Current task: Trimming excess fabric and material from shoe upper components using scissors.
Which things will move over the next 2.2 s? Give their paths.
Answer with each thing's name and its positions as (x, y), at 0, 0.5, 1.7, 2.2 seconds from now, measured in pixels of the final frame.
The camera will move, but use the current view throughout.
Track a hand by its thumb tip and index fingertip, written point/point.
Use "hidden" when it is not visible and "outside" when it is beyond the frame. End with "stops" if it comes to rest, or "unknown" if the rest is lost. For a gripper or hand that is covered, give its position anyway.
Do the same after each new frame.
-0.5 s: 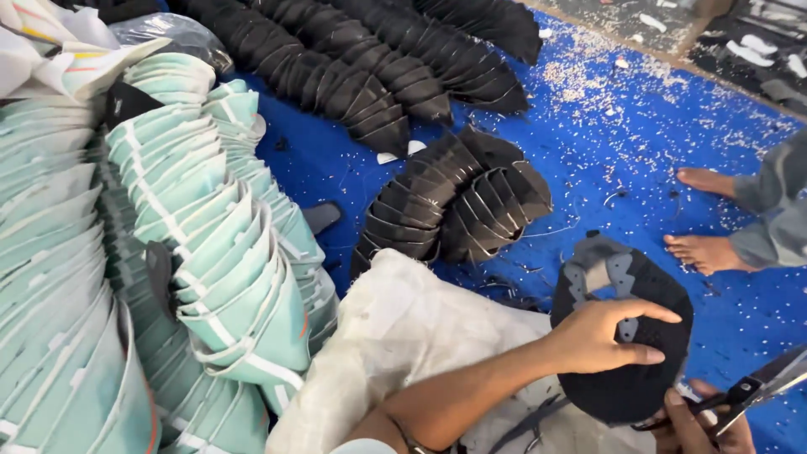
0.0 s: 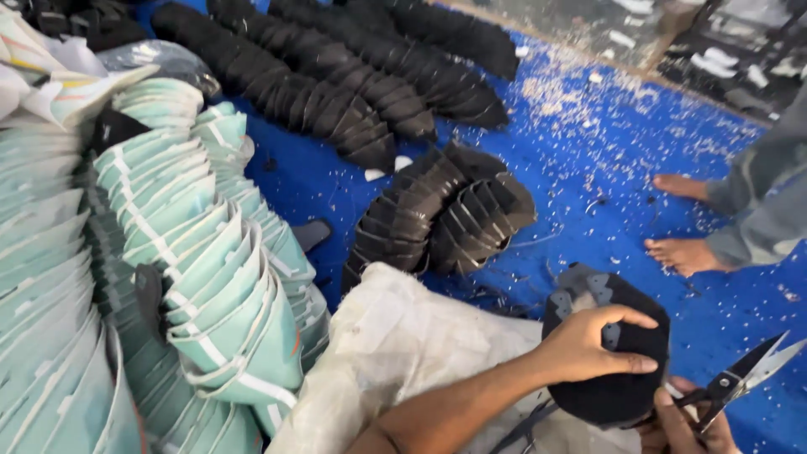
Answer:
black shoe upper with gray eyelet trim: (607, 347) (610, 344) (600, 319) (605, 327)
large black-handled scissors: (724, 387) (727, 387) (692, 379) (715, 383)
left hand: (651, 370)/(646, 330) (653, 372)/(649, 333) (644, 331)/(634, 289) (651, 344)/(640, 306)
right hand: (665, 398)/(674, 385) (665, 396)/(677, 382) (643, 401)/(651, 379) (661, 397)/(669, 375)

